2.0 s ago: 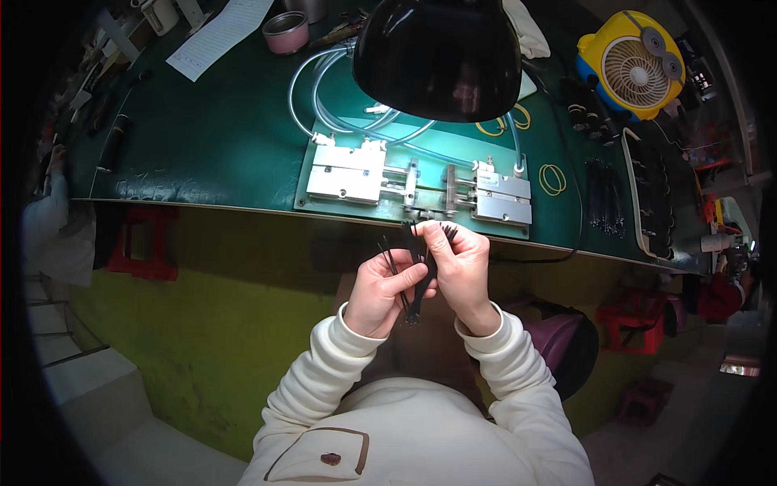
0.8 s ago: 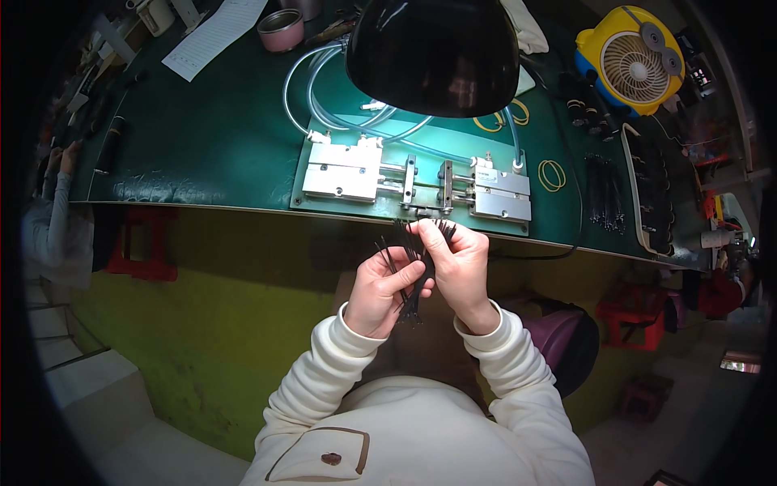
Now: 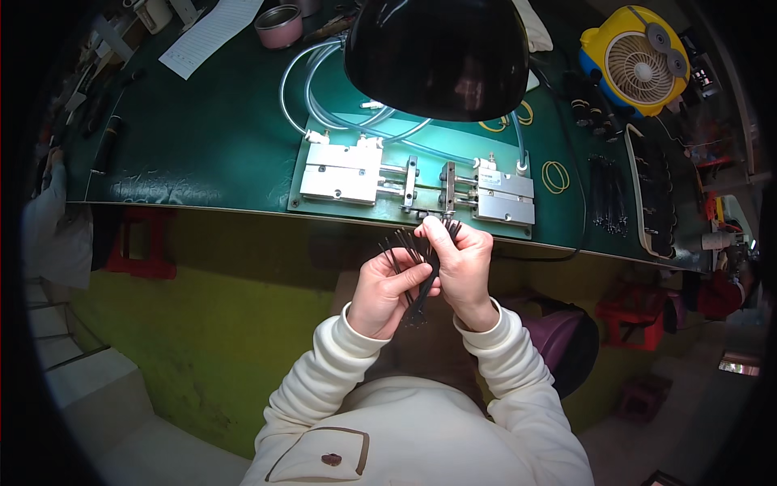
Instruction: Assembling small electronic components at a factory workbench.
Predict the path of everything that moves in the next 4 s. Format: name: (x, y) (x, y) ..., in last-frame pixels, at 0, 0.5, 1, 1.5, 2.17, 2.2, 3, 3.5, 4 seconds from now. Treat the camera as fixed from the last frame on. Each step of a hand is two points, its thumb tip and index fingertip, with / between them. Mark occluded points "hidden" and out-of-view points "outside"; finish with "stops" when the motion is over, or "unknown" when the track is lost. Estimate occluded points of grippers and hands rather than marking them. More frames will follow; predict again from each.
bundle of thin black wires: (426, 266) (422, 266) (425, 265) (423, 267) (428, 265) (428, 265) (428, 270) (431, 267) (440, 294)
left hand: (422, 266)/(425, 259) (420, 264)/(420, 258) (423, 264)/(424, 255) (420, 265)/(420, 257) (425, 267)/(423, 258) (425, 267)/(423, 258) (426, 268)/(421, 260) (429, 266)/(425, 257) (442, 275)/(443, 272)
right hand: (431, 220)/(420, 232) (428, 223)/(416, 231) (430, 219)/(418, 230) (430, 224)/(417, 236) (431, 220)/(418, 232) (430, 220)/(418, 232) (431, 221)/(420, 228) (432, 219)/(423, 232) (450, 233)/(443, 257)

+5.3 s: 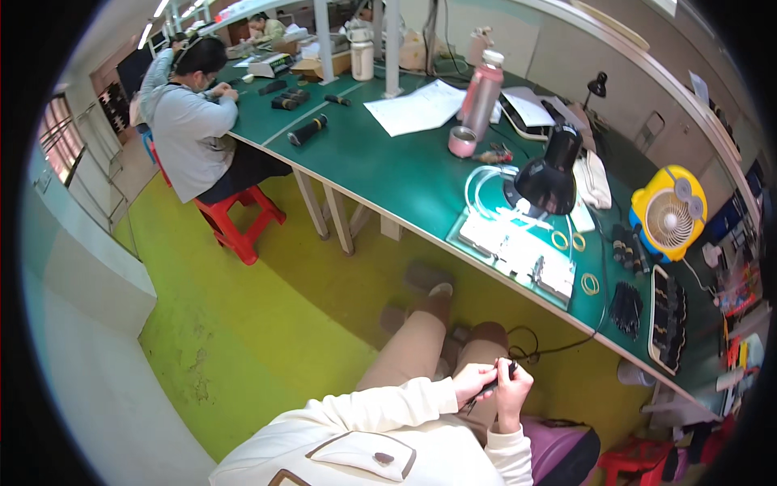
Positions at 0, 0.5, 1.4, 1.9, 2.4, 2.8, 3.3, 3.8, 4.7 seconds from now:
bundle of thin black wires: (490, 385) (488, 392) (495, 353) (499, 313) stops
left hand: (497, 371)/(502, 379) (489, 383)/(496, 383) (491, 347)/(495, 346) (493, 311)/(497, 308) (494, 305)/(498, 301) stops
right hand: (502, 360)/(497, 362) (503, 368)/(498, 368) (506, 327)/(501, 327) (509, 283)/(500, 286) stops

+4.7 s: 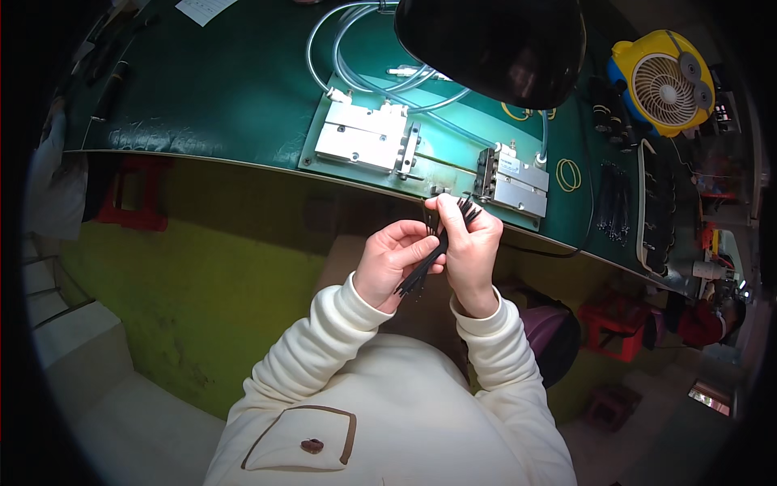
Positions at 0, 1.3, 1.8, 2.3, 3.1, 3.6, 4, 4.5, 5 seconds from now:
left hand: (429, 239)/(429, 232) (431, 236)/(431, 229) (432, 230)/(434, 228) (429, 243)/(428, 240) (433, 240)/(431, 234) (433, 243)/(431, 237) (434, 244)/(431, 239) (431, 255)/(431, 247) (477, 324)/(484, 315)
right hand: (445, 198)/(431, 209) (447, 196)/(430, 207) (444, 202)/(429, 217) (446, 203)/(431, 211) (445, 196)/(429, 209) (446, 201)/(430, 211) (448, 196)/(431, 207) (456, 223)/(437, 237) (627, 187)/(623, 199)

